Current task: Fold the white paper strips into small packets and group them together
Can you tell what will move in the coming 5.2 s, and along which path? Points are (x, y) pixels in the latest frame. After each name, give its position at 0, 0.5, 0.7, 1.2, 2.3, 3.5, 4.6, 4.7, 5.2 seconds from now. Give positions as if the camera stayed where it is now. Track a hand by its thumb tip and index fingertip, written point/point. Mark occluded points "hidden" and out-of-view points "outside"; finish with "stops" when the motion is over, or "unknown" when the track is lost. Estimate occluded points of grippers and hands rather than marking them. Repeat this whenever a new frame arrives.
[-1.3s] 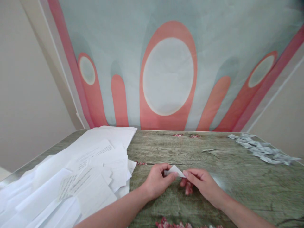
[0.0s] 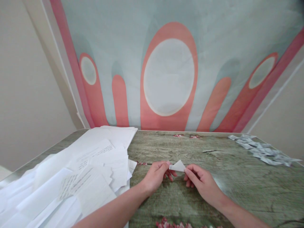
left hand: (171, 161)/(176, 174) (174, 165)/(177, 178) (175, 166)/(177, 178) (172, 167)/(173, 178) (176, 170)/(174, 174) (172, 166)/(172, 177) (172, 168)/(172, 177) stops

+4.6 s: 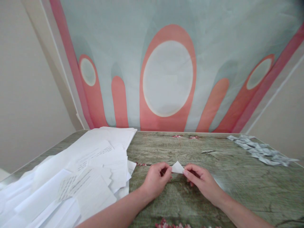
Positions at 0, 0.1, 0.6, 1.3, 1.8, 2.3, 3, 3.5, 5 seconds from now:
folded white paper packet: (178, 168) (178, 168) (178, 169) (182, 169) (182, 171) (178, 176) (179, 180) stops
left hand: (172, 169)/(171, 177) (172, 169)/(172, 178) (173, 170)/(174, 179) (178, 172)/(179, 181) (180, 179)/(180, 182) (183, 181)/(182, 171) (177, 179)/(183, 172) (176, 180)/(184, 174) (181, 192)/(180, 181)
right hand: (185, 172)/(184, 178) (185, 171)/(184, 177) (184, 173)/(184, 179) (184, 176)/(182, 181) (185, 176)/(183, 180) (182, 181)/(184, 188) (182, 178)/(183, 185) (183, 180)/(179, 179) (192, 187)/(182, 181)

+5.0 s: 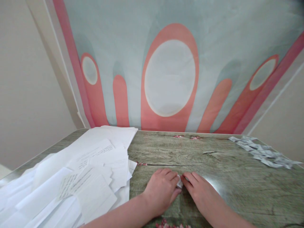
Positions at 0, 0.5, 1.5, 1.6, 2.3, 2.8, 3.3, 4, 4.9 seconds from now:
left hand: (182, 192)/(181, 182) (185, 194)/(180, 175) (184, 196)/(179, 174) (185, 196)/(181, 175) (187, 204)/(181, 180) (187, 204)/(181, 181) (176, 187)/(177, 186) (175, 179)/(175, 180) (172, 175)/(172, 177)
right hand: (193, 187)/(182, 181) (191, 182)/(181, 177) (193, 185)/(182, 177) (193, 185)/(182, 177) (193, 185)/(182, 177) (195, 185)/(181, 177) (193, 184)/(181, 178) (184, 181)/(180, 182) (183, 175)/(184, 180)

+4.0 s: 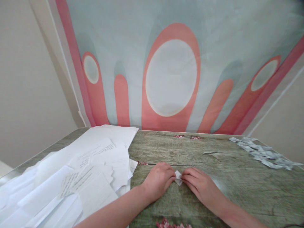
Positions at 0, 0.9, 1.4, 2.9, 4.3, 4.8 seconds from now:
left hand: (176, 178)/(176, 180) (173, 175)/(173, 176) (171, 173)/(171, 176) (173, 178)/(174, 182) (170, 181)/(173, 183) (173, 182)/(172, 182)
right hand: (185, 180)/(181, 182) (184, 174)/(184, 179) (183, 173)/(185, 179) (183, 175)/(183, 177) (183, 177)/(184, 179) (185, 180)/(184, 182)

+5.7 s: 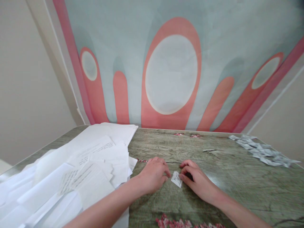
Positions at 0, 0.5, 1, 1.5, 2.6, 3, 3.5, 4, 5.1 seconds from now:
left hand: (167, 177)/(171, 178) (173, 184)/(178, 173) (175, 185)/(175, 176) (173, 183)/(174, 180) (174, 192)/(174, 179) (171, 198)/(172, 183) (183, 194)/(181, 179) (182, 189)/(179, 174) (176, 197)/(176, 187)
right hand: (181, 175)/(182, 179) (181, 175)/(183, 178) (181, 176)/(182, 177) (181, 176)/(183, 178) (191, 185)/(182, 182) (192, 185)/(183, 181) (193, 185)/(183, 182) (190, 185)/(181, 179) (189, 182)/(182, 180)

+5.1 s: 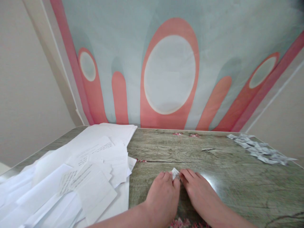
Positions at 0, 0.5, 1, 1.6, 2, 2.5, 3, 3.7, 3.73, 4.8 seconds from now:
folded white paper packet: (175, 174) (175, 174) (175, 174) (176, 174) (177, 176) (176, 173) (176, 169) (180, 178) stops
left hand: (175, 196)/(175, 186) (174, 194)/(174, 186) (175, 192)/(174, 186) (169, 184)/(171, 182) (172, 176)/(173, 178) (175, 177)/(175, 176) (175, 171)/(172, 161) (183, 187)/(179, 174) (183, 187)/(179, 176) (174, 181)/(175, 182)
right hand: (188, 181)/(180, 179) (189, 181)/(180, 177) (188, 180)/(180, 178) (185, 179)/(176, 173) (183, 178)/(177, 174) (183, 175)/(183, 182) (186, 172)/(183, 178) (186, 179)/(181, 180) (185, 179)/(181, 181) unknown

